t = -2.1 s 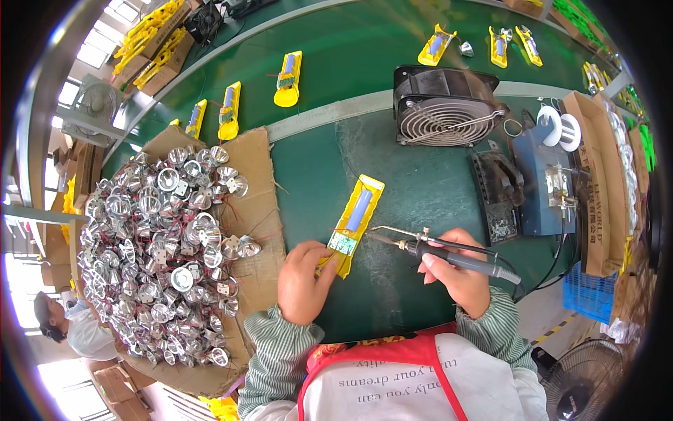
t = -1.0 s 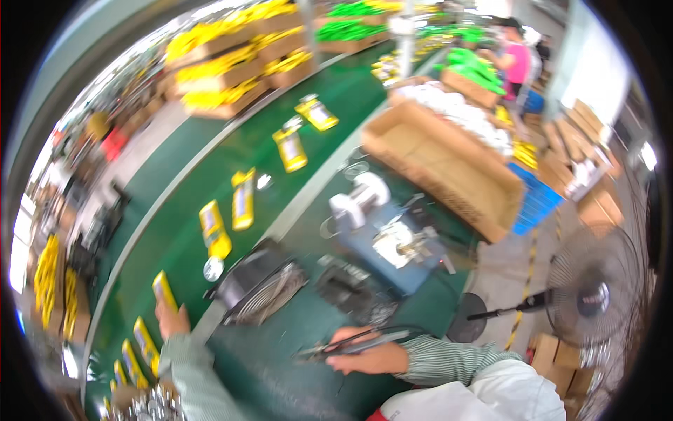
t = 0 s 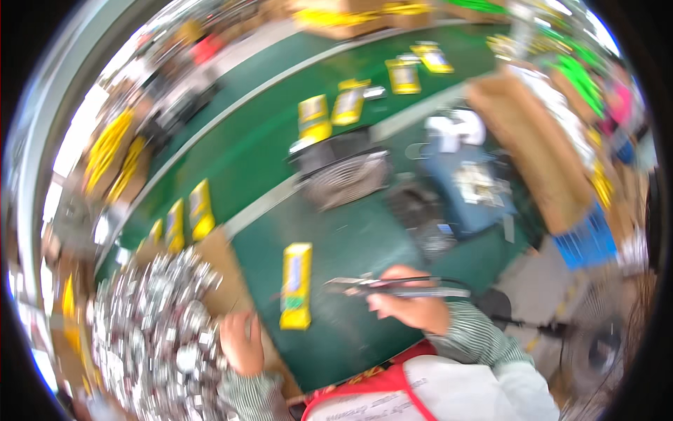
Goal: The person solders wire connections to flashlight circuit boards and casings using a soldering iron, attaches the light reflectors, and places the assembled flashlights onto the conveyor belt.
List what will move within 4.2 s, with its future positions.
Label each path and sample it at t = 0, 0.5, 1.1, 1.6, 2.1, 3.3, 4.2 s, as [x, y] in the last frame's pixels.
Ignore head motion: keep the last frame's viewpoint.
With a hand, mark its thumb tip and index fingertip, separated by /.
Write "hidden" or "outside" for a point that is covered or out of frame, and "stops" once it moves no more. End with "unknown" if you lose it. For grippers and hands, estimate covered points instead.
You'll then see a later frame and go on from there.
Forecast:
soldering iron: [405, 289] [385, 292] [370, 296] [360, 296] [362, 294] [364, 299] [386, 287]
yellow flashlight casing: [297, 285] [297, 285] [297, 285] [297, 285] [297, 285] [293, 288] [294, 256]
left hand: [256, 323]/[249, 314] [247, 317]/[241, 308] [284, 319]/[280, 319] [289, 318]/[287, 317] [290, 319]/[287, 318] [296, 322]/[294, 322] [276, 301]/[266, 286]
right hand: [374, 298]/[376, 291] [371, 300]/[372, 290] [346, 307]/[349, 297] [334, 306]/[337, 300] [338, 304]/[340, 296] [339, 311]/[341, 303] [354, 294]/[358, 290]

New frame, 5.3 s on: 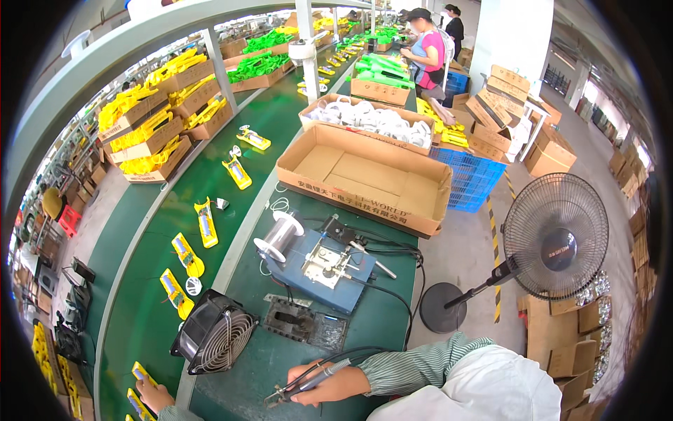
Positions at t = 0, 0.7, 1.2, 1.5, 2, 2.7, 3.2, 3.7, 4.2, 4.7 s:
soldering iron: [316, 380] [327, 383] [323, 392] [321, 393] [322, 401] [317, 414] [313, 412] [316, 410] [308, 412] [309, 411]
yellow flashlight casing: [144, 377] [260, 420] outside stops
left hand: [155, 388]/[141, 374] outside outside outside outside outside outside outside outside outside
right hand: [297, 401]/[298, 396] [317, 401]/[315, 393] [315, 405]/[312, 396] [313, 406]/[308, 398] [314, 415]/[310, 407] outside outside outside/[304, 420] outside outside

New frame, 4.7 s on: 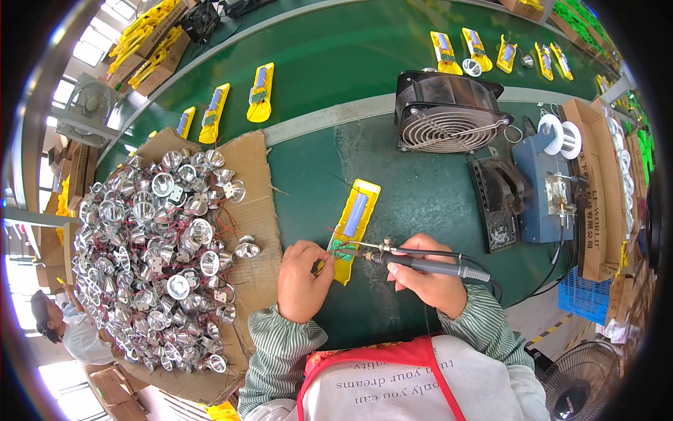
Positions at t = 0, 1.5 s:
soldering iron: [426, 265] [466, 249]
yellow flashlight casing: [352, 229] [388, 68]
left hand: [329, 261]/[324, 259] [368, 96]/[364, 84]
right hand: [392, 268]/[397, 260] [443, 249]/[447, 242]

